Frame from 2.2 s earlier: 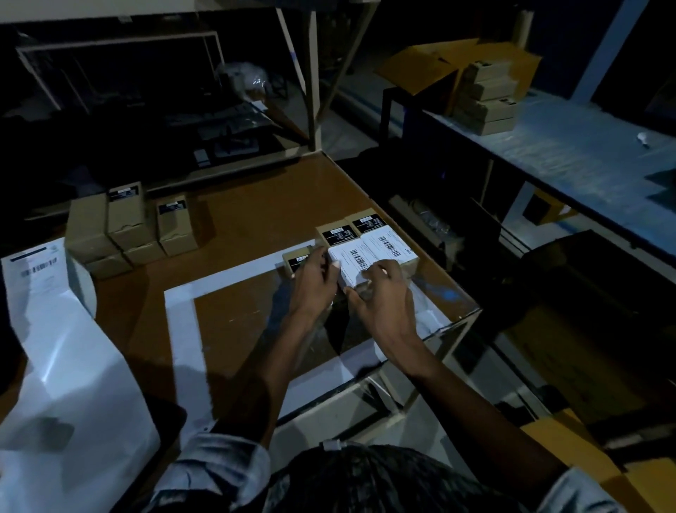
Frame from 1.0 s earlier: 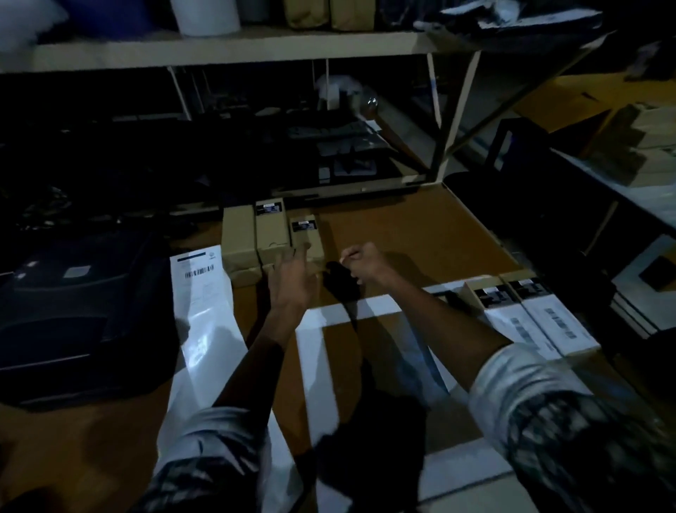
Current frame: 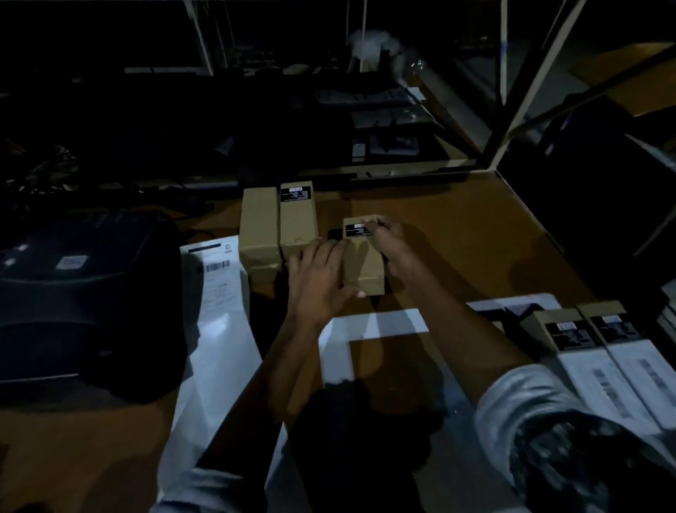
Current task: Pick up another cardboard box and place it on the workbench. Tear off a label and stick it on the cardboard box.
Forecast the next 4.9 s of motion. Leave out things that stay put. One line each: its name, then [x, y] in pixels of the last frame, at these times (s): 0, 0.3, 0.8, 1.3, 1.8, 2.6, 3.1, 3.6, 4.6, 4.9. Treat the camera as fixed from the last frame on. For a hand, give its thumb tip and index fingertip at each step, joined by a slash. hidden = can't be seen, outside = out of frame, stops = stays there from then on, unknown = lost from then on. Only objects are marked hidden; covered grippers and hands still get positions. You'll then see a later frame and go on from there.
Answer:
small cardboard box with black sticker: [363, 256] [380, 334] [382, 390] [380, 386] [384, 403] [411, 395] stops
white barcode shipping label: [215, 275] [215, 275] [215, 275] [215, 275] [215, 275] [215, 275] [209, 277] [206, 269] [211, 293] [224, 304]
long white label backing strip: [217, 376] [217, 376] [217, 376] [217, 376] [217, 376] [217, 376] [242, 417] [239, 411] [242, 476] [241, 493]
left hand: [363, 291]/[343, 239] [387, 392]/[349, 307] [394, 467]/[352, 375] [353, 353]/[347, 327] [336, 425]/[309, 402] [231, 397]/[224, 384] [183, 332]/[179, 312] [192, 322]/[186, 305] [193, 353]/[199, 346] [205, 369]/[208, 365]
right hand: [366, 225]/[364, 225] [381, 288]/[379, 286] [385, 354]/[390, 334] [363, 458]/[415, 395] [439, 446]/[417, 374] [258, 356]/[279, 318] [207, 322]/[210, 310] [198, 324]/[185, 307] [203, 364]/[199, 349] [221, 385]/[220, 365]

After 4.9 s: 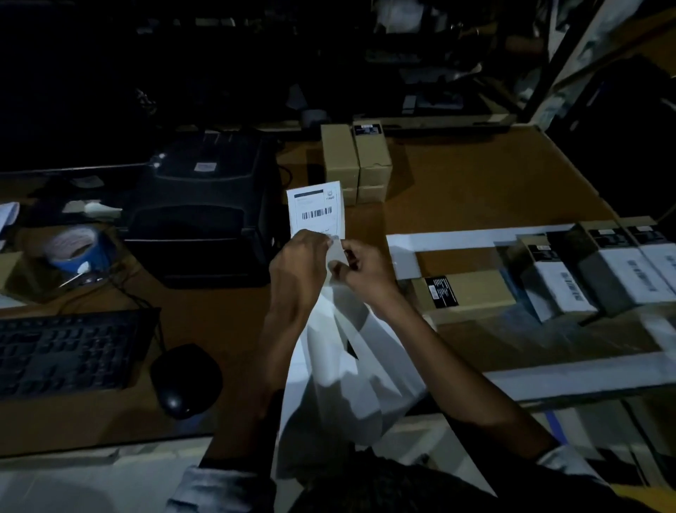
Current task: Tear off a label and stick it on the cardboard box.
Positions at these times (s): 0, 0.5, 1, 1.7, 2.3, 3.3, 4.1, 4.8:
white barcode shipping label: [317, 213] [315, 232] [275, 197] [372, 202] [423, 254] [442, 307] [482, 290] [474, 294]
long white label backing strip: [340, 349] [333, 347] [336, 333] [363, 279] stops
left hand: [324, 244]/[324, 244] [284, 213]/[286, 221] [215, 162]/[215, 173] [351, 226]/[350, 223] [445, 280]/[428, 272] [460, 265]/[454, 267] [496, 252]/[485, 253] [489, 259]/[479, 261]
right hand: [331, 263]/[328, 248] [342, 293]/[347, 266] [343, 290]/[359, 266] [399, 200]/[356, 233] [451, 285]/[440, 282] [465, 327]/[459, 324] [504, 303]/[498, 319] [493, 307]/[490, 314]

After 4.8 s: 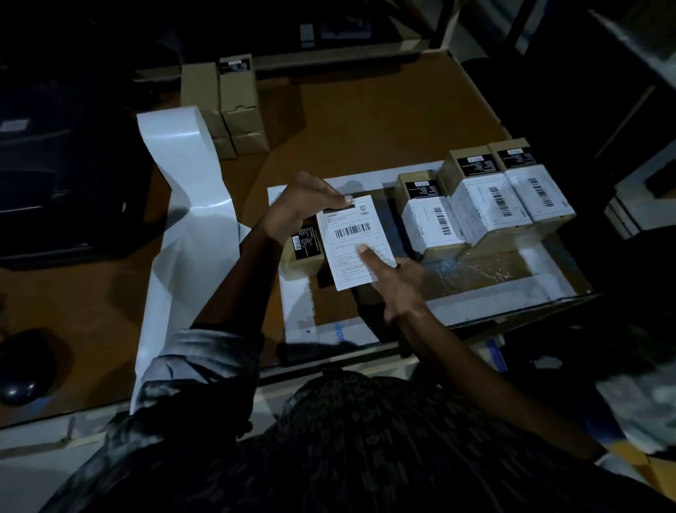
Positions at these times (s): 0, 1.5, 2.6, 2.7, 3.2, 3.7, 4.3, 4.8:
small cardboard box with black sticker: [308, 249] [308, 249] [308, 249] [308, 249] [308, 249] [308, 249] [308, 249] [306, 229]
white barcode shipping label: [355, 241] [351, 241] [349, 243] [349, 242] [349, 245] [350, 245] [349, 245] [335, 241]
left hand: [351, 202]/[345, 205] [347, 202]/[339, 206] [346, 203]/[339, 207] [345, 203]/[338, 208] [345, 207]/[338, 209] [351, 212]/[342, 213] [343, 217]/[315, 182] [316, 221]/[300, 196]
right hand: [355, 252]/[361, 260] [354, 255]/[358, 259] [351, 254]/[357, 260] [351, 254]/[357, 259] [352, 254]/[359, 259] [354, 254]/[360, 254] [355, 246]/[362, 258] [329, 239]/[351, 204]

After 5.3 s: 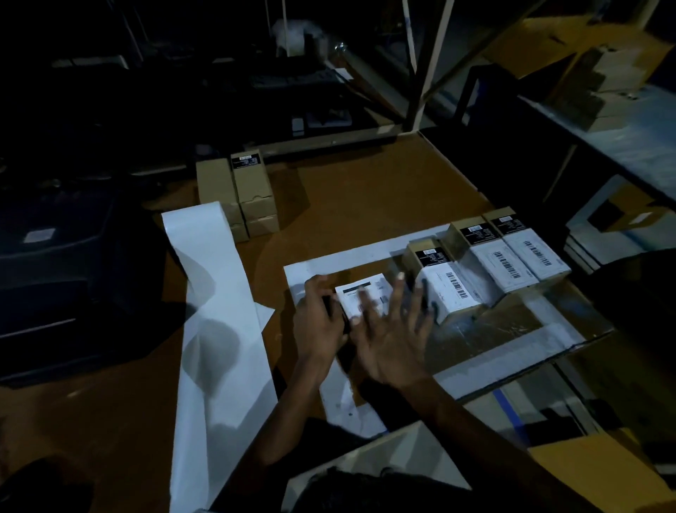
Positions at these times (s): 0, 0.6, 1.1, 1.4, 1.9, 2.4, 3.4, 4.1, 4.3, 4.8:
small cardboard box with black sticker: [354, 304] [339, 301] [346, 302] [367, 302] [393, 302] [393, 300] [371, 309] [376, 307] [378, 308] [384, 313]
white barcode shipping label: [364, 299] [364, 303] [365, 304] [368, 302] [377, 320] [379, 324] [377, 332] [381, 324] stops
left hand: [336, 295]/[327, 277] [331, 297]/[327, 281] [330, 295]/[329, 281] [326, 294]/[327, 281] [350, 295]/[351, 290] [354, 292]/[350, 289] [343, 294]/[344, 306] [344, 294]/[344, 310] [345, 293]/[343, 314] [360, 333]/[349, 307]
right hand: [355, 313]/[364, 282] [350, 323]/[353, 297] [370, 307]/[368, 280] [357, 326]/[354, 293] [379, 295]/[373, 278] [368, 294]/[359, 283] [348, 291]/[348, 291] [382, 280]/[387, 272] [389, 285]/[386, 273] [406, 315]/[397, 296]

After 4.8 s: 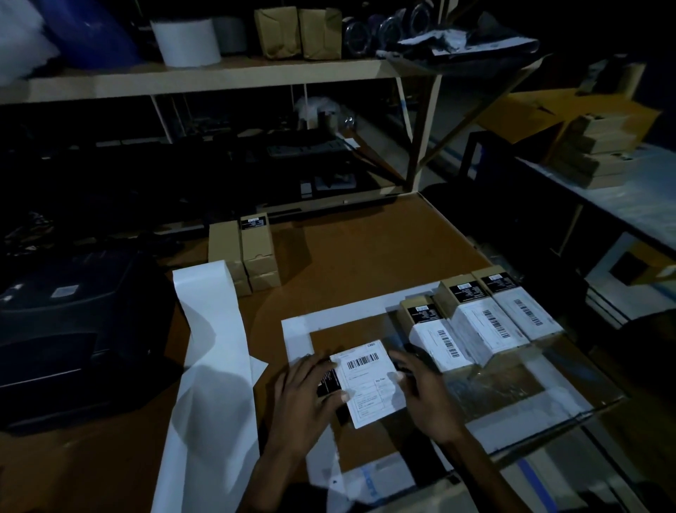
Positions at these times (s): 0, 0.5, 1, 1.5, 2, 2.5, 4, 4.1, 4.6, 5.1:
small cardboard box with black sticker: [354, 372] [349, 375] [343, 363] [347, 363] [347, 365] [347, 365] [350, 360] stops
white barcode shipping label: [369, 382] [360, 380] [356, 337] [356, 338] [353, 347] [355, 358] stops
left hand: [347, 390]/[338, 363] [328, 403]/[331, 361] [322, 354]/[331, 317] [344, 376]/[343, 339] [343, 376]/[351, 342] [347, 376]/[359, 338] [354, 353]/[341, 328] [353, 358]/[342, 337] [357, 363]/[342, 342] [355, 366]/[343, 342]
right hand: [395, 373]/[387, 353] [401, 379]/[378, 355] [379, 363]/[377, 338] [371, 379]/[368, 343] [370, 382]/[365, 343] [371, 381]/[366, 348] [366, 358]/[377, 330] [367, 362]/[376, 333] [369, 369]/[375, 337] [365, 373]/[371, 335]

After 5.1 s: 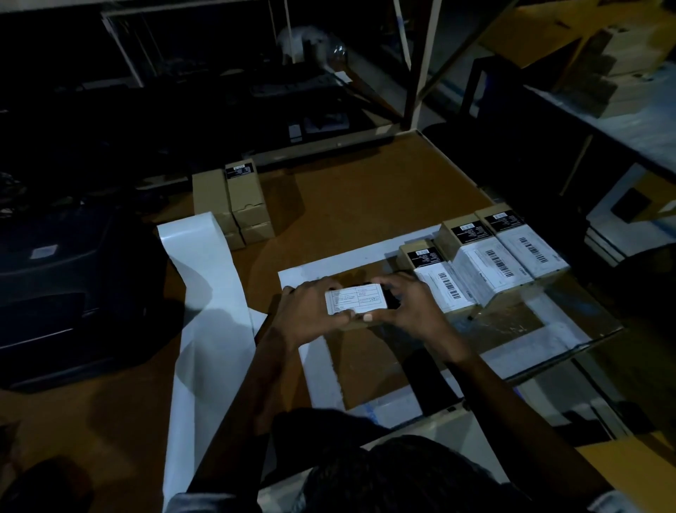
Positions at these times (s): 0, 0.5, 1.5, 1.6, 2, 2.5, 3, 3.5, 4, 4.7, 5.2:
small cardboard box with black sticker: [351, 305] [347, 307] [340, 302] [341, 300] [343, 300] [342, 300] [343, 302] [344, 299] [341, 300] [338, 310] [352, 330]
white barcode shipping label: [355, 299] [354, 300] [347, 295] [351, 294] [352, 293] [348, 294] [352, 295] [352, 291] [353, 292] [344, 306] [366, 330]
left hand: [354, 312]/[342, 290] [333, 322]/[335, 289] [340, 318]/[322, 276] [342, 320]/[321, 276] [341, 323]/[323, 277] [341, 322]/[322, 278] [343, 323]/[322, 278] [340, 323]/[322, 282] [346, 323]/[325, 280] [346, 331]/[308, 258] [353, 364]/[303, 284]
right hand: [366, 318]/[370, 281] [363, 311]/[370, 278] [319, 351]/[332, 288] [344, 316]/[359, 271] [354, 307]/[358, 275] [360, 292]/[369, 265] [341, 319]/[349, 282] [358, 318]/[371, 278] [325, 326]/[333, 286] [357, 283]/[362, 264] [376, 342]/[383, 308]

